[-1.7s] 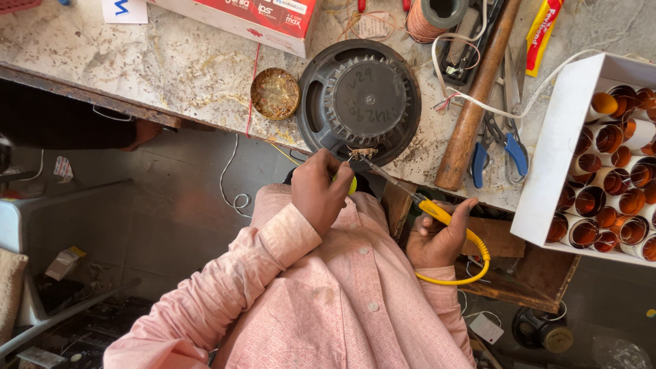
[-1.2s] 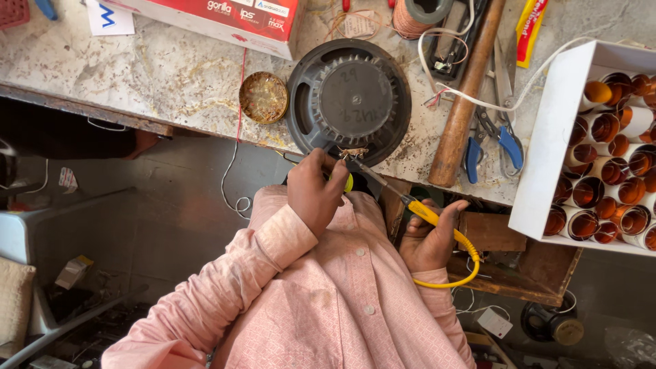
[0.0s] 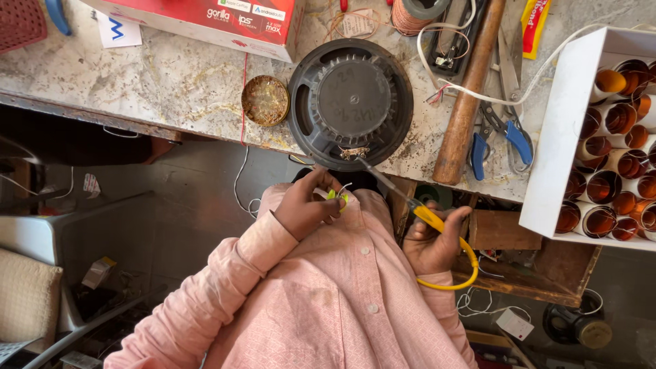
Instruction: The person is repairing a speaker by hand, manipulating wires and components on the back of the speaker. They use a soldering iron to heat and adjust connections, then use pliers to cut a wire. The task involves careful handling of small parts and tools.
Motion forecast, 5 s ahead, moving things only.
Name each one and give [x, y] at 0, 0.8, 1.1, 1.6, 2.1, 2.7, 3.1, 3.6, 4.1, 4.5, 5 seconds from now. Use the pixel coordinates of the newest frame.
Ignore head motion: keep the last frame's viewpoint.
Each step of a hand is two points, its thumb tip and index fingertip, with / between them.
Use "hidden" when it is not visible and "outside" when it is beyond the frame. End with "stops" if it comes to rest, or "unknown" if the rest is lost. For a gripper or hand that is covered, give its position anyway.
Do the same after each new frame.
yellow soldering iron: [421, 211] [446, 216] [449, 230] [459, 253] [490, 366] [432, 288] hidden hidden hidden hidden hidden
neon yellow solder spool: [336, 197] [317, 132] [307, 158] [219, 106] [203, 101] stops
blue-handled cutting pliers: [497, 136] [497, 136] [497, 136] [497, 136] [497, 136] [497, 136] [497, 136] [499, 137] [423, 252] [364, 210] [379, 197]
left hand: [343, 199]/[339, 191] [336, 126]/[323, 126] [329, 148]/[314, 148] [230, 110]/[213, 96] [217, 119]/[179, 95] [223, 171]/[223, 171] [330, 179]/[326, 174] [347, 162]/[346, 162] [355, 161]/[351, 162] [352, 165]/[348, 162] [351, 171]/[349, 166]
right hand: [468, 211]/[437, 209] [498, 219]/[469, 217] [498, 239]/[474, 238] [507, 289]/[481, 271] outside [426, 274]/[465, 280] [486, 157]/[517, 159] [485, 144]/[522, 127] [417, 259]/[399, 232] [364, 206]/[352, 219] [373, 190]/[367, 211]

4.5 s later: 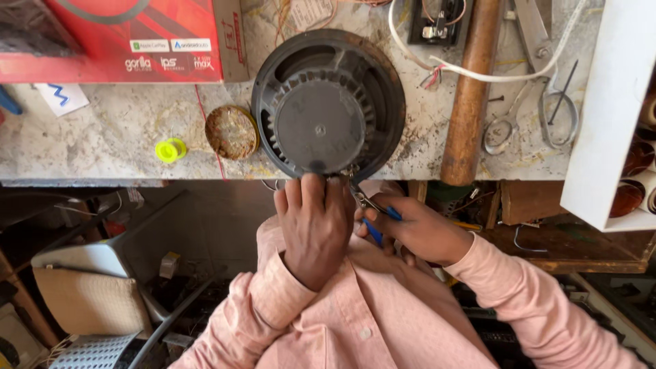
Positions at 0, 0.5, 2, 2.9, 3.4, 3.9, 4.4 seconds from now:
blue-handled cutting pliers: [374, 212] [384, 204] [371, 216] [362, 205] [363, 202] [365, 203] [364, 221]
left hand: [344, 186]/[338, 186] [344, 192]/[341, 188] [310, 213]/[306, 202] [324, 203]/[328, 176] [326, 190]/[320, 182] [327, 190]/[322, 181] [276, 210]/[273, 202]
right hand: [372, 214]/[364, 221] [375, 202]/[375, 220] [367, 222]/[353, 225] [356, 201]/[345, 212] [354, 202]/[341, 208] [354, 206]/[341, 207] [355, 234]/[347, 229]

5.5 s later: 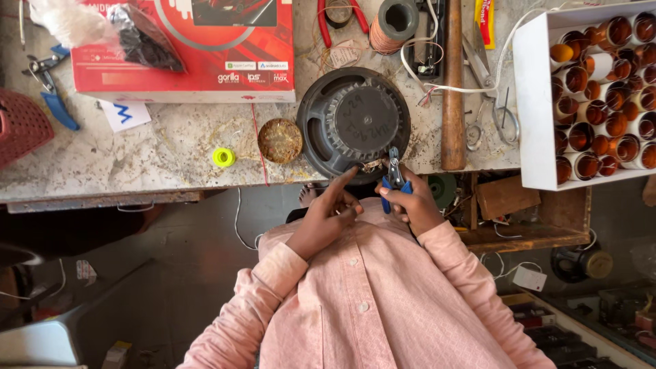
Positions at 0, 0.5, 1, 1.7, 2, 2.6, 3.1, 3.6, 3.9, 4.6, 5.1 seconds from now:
black round speaker: [354, 124] [354, 124] [354, 127] [380, 152] [378, 157] [366, 144] stops
blue-handled cutting pliers: [394, 179] [437, 95] [439, 90] stops
round tin of flux: [280, 140] [280, 140] [280, 138] [268, 124] stops
left hand: [355, 212]/[353, 170] [319, 199]/[316, 192] [300, 156]/[259, 115] [286, 164]/[324, 152] [299, 135]/[327, 152] [311, 108]/[295, 113] [364, 178]/[352, 165] [357, 175]/[354, 165] [351, 176]/[354, 161] [350, 178]/[353, 157] [320, 163]/[314, 146]
right hand: [386, 191]/[385, 159] [418, 104]/[443, 70] [343, 159]/[331, 96] [451, 128]/[412, 111] [444, 124]/[419, 121] [436, 127]/[430, 121] [382, 164]/[376, 155] [384, 162]/[377, 152] [384, 164]/[376, 155] [375, 172]/[368, 159] [381, 164]/[374, 152]

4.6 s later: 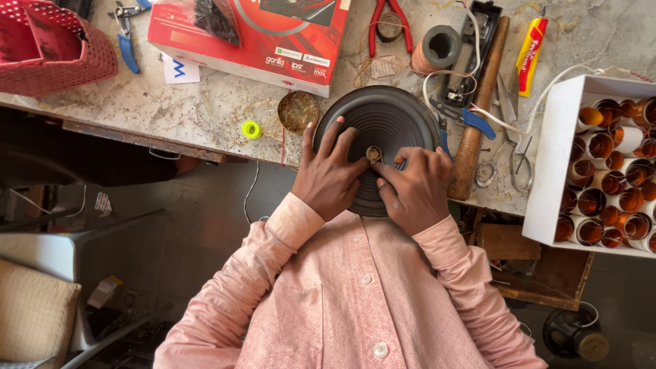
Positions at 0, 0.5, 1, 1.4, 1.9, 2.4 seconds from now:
left hand: [358, 179]/[366, 161] [334, 158]/[334, 141] [314, 151]/[307, 138] [344, 145]/[324, 121] [341, 149]/[325, 119] [321, 149]/[281, 118]
right hand: [383, 180]/[380, 166] [390, 174]/[387, 162] [399, 174]/[392, 164] [417, 145]/[431, 117] [416, 146]/[426, 116] [435, 166]/[477, 138]

